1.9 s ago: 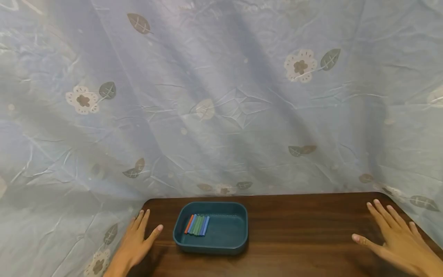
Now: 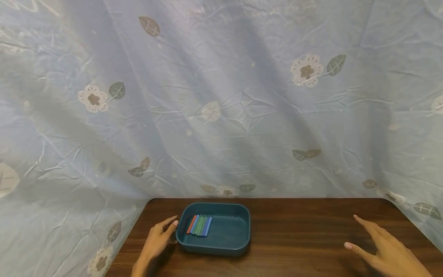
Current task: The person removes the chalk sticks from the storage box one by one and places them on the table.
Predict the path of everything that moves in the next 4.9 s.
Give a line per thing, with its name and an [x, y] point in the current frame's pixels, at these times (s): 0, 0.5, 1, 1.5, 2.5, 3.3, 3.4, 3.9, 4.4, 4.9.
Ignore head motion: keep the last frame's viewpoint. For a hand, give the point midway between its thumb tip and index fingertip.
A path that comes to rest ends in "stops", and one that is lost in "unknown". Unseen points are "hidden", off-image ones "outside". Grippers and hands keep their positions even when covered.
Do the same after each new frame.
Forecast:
teal plastic storage box: [214, 229] [221, 229] [235, 230] [250, 231] [266, 233] stops
light blue chalk stick: [208, 226] [215, 227] [227, 228] [240, 229] [254, 231] [257, 230] stops
darker blue chalk stick: [206, 226] [212, 227] [224, 228] [237, 229] [251, 231] [254, 230] stops
green chalk stick: [204, 226] [209, 226] [222, 228] [235, 229] [248, 230] stops
left hand: [178, 218] [187, 222] [201, 223] [214, 223] [227, 224] stops
right hand: [349, 227] [348, 227] [347, 227] [343, 228] [299, 220] [268, 220] [266, 220] [260, 221] [257, 223] [255, 227]

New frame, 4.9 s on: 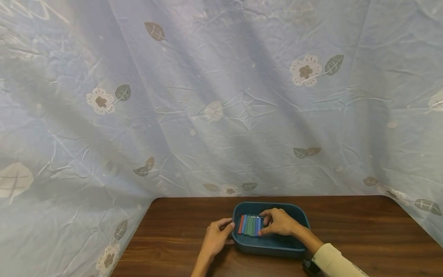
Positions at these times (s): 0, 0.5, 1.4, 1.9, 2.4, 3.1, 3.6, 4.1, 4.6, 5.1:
light blue chalk stick: [260, 225] [260, 226] [255, 221] [250, 237] [247, 253] [247, 266] [249, 271] stops
right hand: [258, 224] [257, 226] [253, 218] [249, 234] [247, 249] [249, 266] [248, 271] [247, 272] [247, 271] [249, 265]

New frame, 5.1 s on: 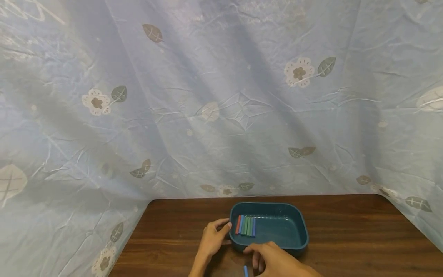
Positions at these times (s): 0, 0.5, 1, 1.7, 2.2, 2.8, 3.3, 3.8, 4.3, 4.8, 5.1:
darker blue chalk stick: [254, 226] [254, 226] [254, 226] [254, 226] [254, 226] [254, 228] [254, 228] [254, 227] [255, 228] [255, 240] [255, 247]
right hand: [246, 264] [247, 248] [252, 226] [255, 220] [253, 224] [252, 226] [253, 227] [252, 224] [253, 225] [253, 236] [253, 243]

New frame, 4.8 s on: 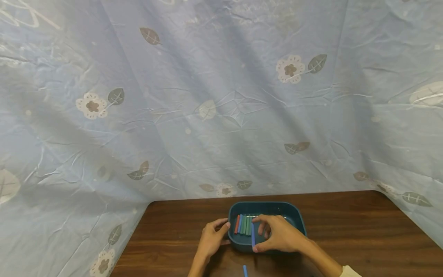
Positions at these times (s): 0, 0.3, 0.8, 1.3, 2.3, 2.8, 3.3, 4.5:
darker blue chalk stick: [253, 235] [253, 242] [250, 256] [250, 272] [250, 276] stops
right hand: [252, 232] [251, 239] [249, 253] [248, 269] [250, 275] outside outside [246, 259]

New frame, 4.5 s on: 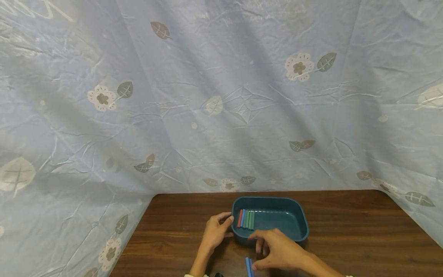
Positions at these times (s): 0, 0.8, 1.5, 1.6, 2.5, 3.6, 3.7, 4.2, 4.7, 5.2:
green chalk stick: [253, 220] [253, 220] [253, 220] [253, 220] [253, 220] [254, 220] [254, 219] [254, 217] [254, 221] [253, 229]
right hand: [249, 251] [251, 227] [253, 218] [253, 217] [252, 219] [252, 218] [253, 217] [253, 215] [252, 219] [251, 227]

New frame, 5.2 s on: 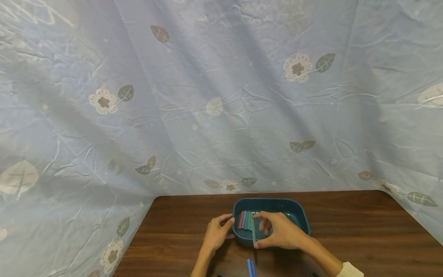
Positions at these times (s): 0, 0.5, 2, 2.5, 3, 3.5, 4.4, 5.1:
green chalk stick: [253, 231] [256, 238] [257, 267] [257, 270] stops
right hand: [252, 229] [255, 235] [257, 266] [258, 272] [258, 273] [258, 273] [254, 263] [253, 234]

